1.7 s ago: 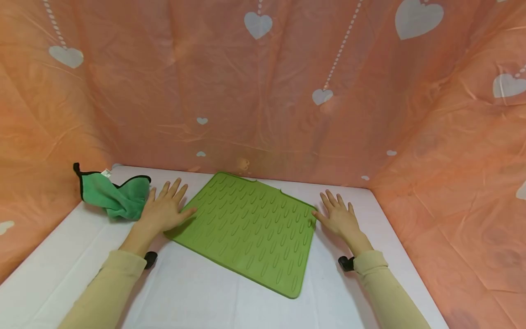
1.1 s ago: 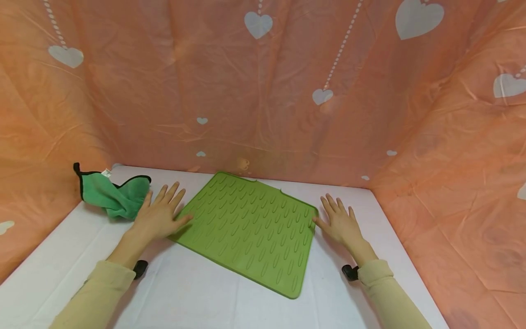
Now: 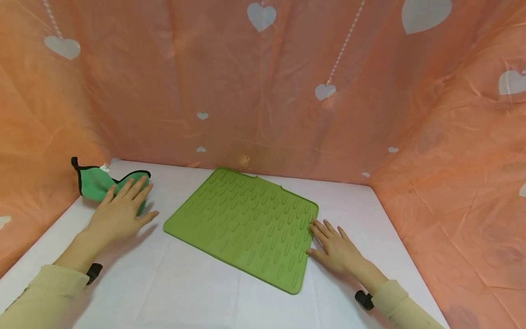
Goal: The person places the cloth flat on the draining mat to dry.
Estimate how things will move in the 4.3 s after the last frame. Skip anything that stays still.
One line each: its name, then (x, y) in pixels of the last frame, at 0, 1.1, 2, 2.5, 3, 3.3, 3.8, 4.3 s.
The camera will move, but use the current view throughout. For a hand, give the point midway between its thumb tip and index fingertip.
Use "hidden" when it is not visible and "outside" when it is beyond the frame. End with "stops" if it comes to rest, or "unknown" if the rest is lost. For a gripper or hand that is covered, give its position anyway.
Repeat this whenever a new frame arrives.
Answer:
green cloth with black trim: (108, 187) (116, 187) (119, 189) (118, 193) (123, 193) (140, 193) (185, 186) (228, 185)
left hand: (152, 199) (147, 196) (149, 195) (147, 192) (142, 178) (155, 167) (194, 151) (238, 153)
right hand: (306, 237) (295, 251) (294, 250) unknown

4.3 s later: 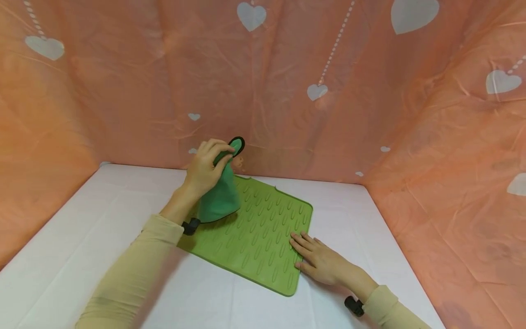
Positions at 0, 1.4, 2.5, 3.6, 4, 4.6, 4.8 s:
green cloth with black trim: (219, 187) (235, 218) (235, 216) (234, 214) stops
left hand: (230, 155) (253, 209) (228, 196) (215, 235) (214, 238) (219, 231) (221, 224)

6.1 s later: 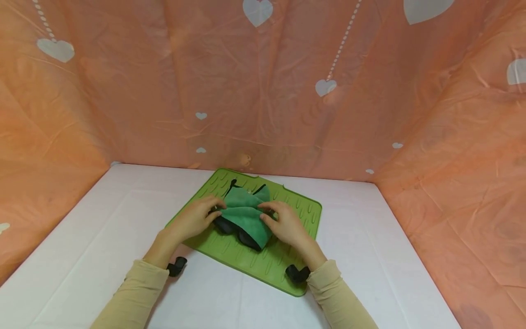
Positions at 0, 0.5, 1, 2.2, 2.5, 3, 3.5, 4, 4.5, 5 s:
green cloth with black trim: (245, 216) (245, 215) (246, 215) (240, 207) (240, 214) (241, 221) (241, 223) (243, 223) (239, 223) (229, 223)
left hand: (220, 212) (221, 217) (220, 221) (202, 210) (200, 227) (205, 242) (215, 211) (222, 221) (215, 209) (200, 214)
right hand: (256, 212) (251, 238) (252, 242) (261, 208) (255, 230) (255, 248) (265, 210) (264, 217) (258, 215) (235, 242)

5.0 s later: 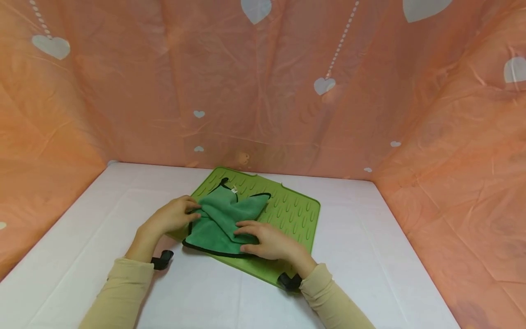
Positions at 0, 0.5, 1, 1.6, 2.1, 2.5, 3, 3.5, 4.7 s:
green cloth with black trim: (228, 222) (232, 223) (231, 223) (232, 224) (232, 221) (236, 215) stops
left hand: (198, 213) (201, 201) (210, 190) (210, 196) (209, 187) (209, 177) (217, 187) (227, 193) (273, 252)
right hand: (233, 241) (256, 207) (266, 198) (261, 201) (269, 195) (284, 185) (288, 193) (289, 199) (284, 214)

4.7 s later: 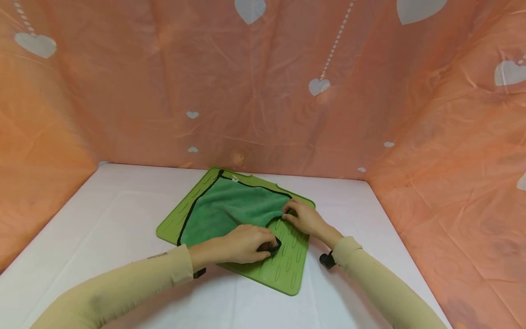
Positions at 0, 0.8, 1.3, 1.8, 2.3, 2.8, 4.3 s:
green cloth with black trim: (235, 217) (240, 222) stops
left hand: (269, 253) (261, 266) (211, 219) (194, 221) (193, 222) (187, 234) (187, 232)
right hand: (279, 215) (288, 210) (285, 196) (287, 197) (292, 197) (264, 185) (252, 183)

